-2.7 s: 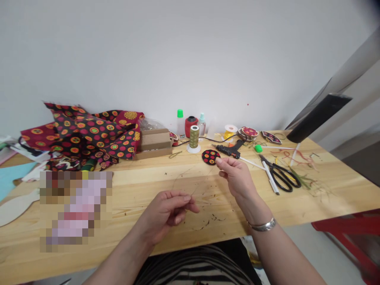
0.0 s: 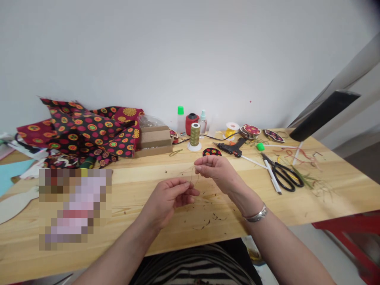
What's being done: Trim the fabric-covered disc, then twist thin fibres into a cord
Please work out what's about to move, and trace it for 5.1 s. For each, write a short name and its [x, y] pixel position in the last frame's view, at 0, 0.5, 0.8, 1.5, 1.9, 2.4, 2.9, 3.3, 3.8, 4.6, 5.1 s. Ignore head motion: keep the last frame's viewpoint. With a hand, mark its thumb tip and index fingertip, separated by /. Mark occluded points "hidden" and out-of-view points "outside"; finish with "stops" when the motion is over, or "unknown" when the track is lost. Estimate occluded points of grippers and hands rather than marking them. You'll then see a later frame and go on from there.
thin golden thread: [192, 176] [195, 176] [195, 176] [202, 172] [198, 186] [200, 185] [206, 178] [202, 182] [199, 182] [204, 191] [201, 184]
left hand: [194, 184]/[194, 187] [193, 187]/[194, 191] [193, 187]/[193, 193] [192, 187]/[192, 195] [194, 190]/[196, 199] [193, 190]/[198, 193] [179, 178]/[182, 171] [199, 184]/[204, 176] [190, 185]/[193, 192] [187, 182]/[186, 162] [202, 184]/[205, 194]
right hand: [196, 169]/[196, 165] [198, 165]/[198, 163] [200, 164]/[197, 160] [214, 155]/[207, 158] [200, 186]/[192, 176] [203, 179]/[205, 183] [210, 169]/[212, 177] [202, 176]/[207, 185] [206, 178]/[210, 185] [206, 184]/[208, 190] [202, 187]/[206, 196]

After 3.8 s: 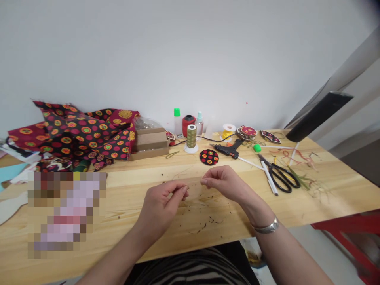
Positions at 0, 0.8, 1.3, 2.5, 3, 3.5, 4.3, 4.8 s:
black-handled scissors: [277, 172] [277, 172] [277, 172] [278, 168] [254, 179] [208, 212] [207, 207] [227, 192]
thin golden thread: [195, 184] [199, 194] [196, 188] [187, 184] [184, 177] [183, 177] [185, 180] [179, 177]
left hand: [185, 188]/[188, 196] [181, 185]/[181, 165] [197, 187]/[200, 197] [184, 187]/[186, 187] [180, 184]/[183, 181] [179, 184]/[183, 179] [181, 192]/[184, 184] [174, 185]/[178, 181]
right hand: [202, 180]/[206, 187] [201, 187]/[203, 193] [197, 190]/[201, 199] [284, 175]/[287, 174] [249, 181]/[244, 175] [222, 200]/[191, 233] [224, 192]/[193, 222] [214, 190]/[225, 199]

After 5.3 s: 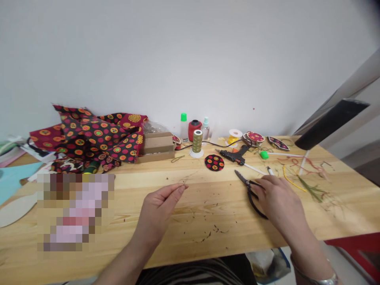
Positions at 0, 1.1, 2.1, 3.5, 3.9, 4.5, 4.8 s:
thin golden thread: [188, 184] [210, 190] [197, 217] [193, 200] [201, 199] [197, 198] [197, 199]
left hand: [185, 189]/[187, 186] [194, 198]/[197, 204] [200, 202]/[201, 203] [190, 189]/[191, 192] [200, 195]/[200, 203] [200, 197]/[197, 210] [200, 197]/[199, 207]
right hand: [251, 184]/[251, 188] [228, 180]/[232, 183] [204, 231]/[199, 243] unknown

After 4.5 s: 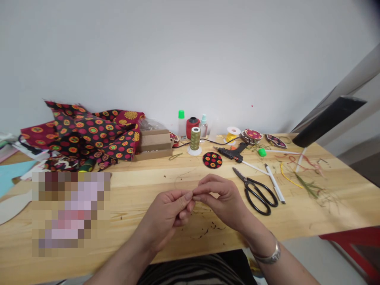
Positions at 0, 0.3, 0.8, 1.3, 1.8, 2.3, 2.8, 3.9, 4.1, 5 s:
black-handled scissors: [252, 188] [252, 188] [252, 188] [252, 188] [252, 188] [252, 188] [252, 188] [250, 187] [250, 187] [245, 208]
left hand: [197, 194]/[194, 207] [196, 195]/[195, 205] [187, 188]/[195, 195] [192, 200]/[199, 191] [195, 198]/[191, 177] [196, 199]/[194, 180] [194, 193]/[196, 182] [191, 192]/[194, 197] [188, 190]/[191, 193] [186, 187]/[189, 190]
right hand: [196, 196]/[192, 196] [198, 193]/[193, 196] [198, 192]/[193, 195] [201, 188]/[194, 188] [195, 199]/[192, 198] [196, 197]/[197, 203] [200, 189]/[202, 195] [234, 177]/[230, 173] [246, 187]/[247, 186] [238, 217]/[235, 203]

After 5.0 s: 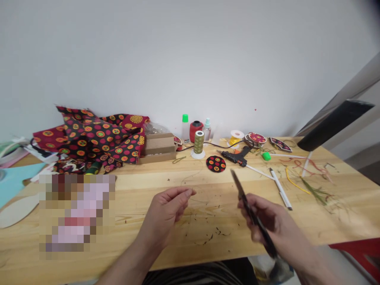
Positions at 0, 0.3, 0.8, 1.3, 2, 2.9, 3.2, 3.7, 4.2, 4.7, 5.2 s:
black-handled scissors: [252, 214] [228, 229] [225, 227] [224, 226] hidden [262, 199] stops
thin golden thread: [197, 194] [194, 194] [197, 199] [197, 199] [191, 199] [191, 208] [192, 209] [187, 200] [194, 194] stops
left hand: [192, 191]/[194, 194] [190, 190]/[192, 193] [196, 198]/[201, 197] [195, 198]/[201, 195] [183, 189]/[185, 191] [179, 189]/[181, 188] [178, 188]/[181, 187] [167, 184]/[170, 181] [179, 185]/[181, 181] [187, 187]/[190, 186] [189, 188]/[191, 186]
right hand: [245, 223]/[241, 208] [220, 246]/[222, 241] [214, 234]/[215, 237] [211, 233]/[213, 237] unknown

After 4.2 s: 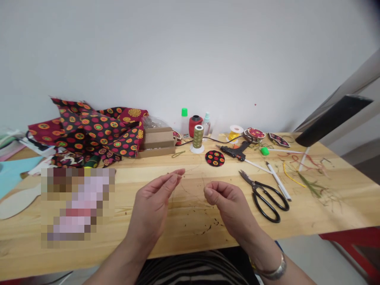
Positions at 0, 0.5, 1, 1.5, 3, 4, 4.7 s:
left hand: [178, 178]/[180, 174] [186, 180]/[188, 179] [188, 180]/[190, 178] [188, 182]/[190, 179] [197, 189]/[201, 186] [198, 193]/[203, 192] [193, 188]/[194, 186]
right hand: [204, 189]/[207, 197] [193, 190]/[192, 195] [191, 189]/[190, 196] [189, 192]/[189, 197] [193, 186]/[195, 189] [199, 173]/[203, 181] [202, 167]/[193, 167]

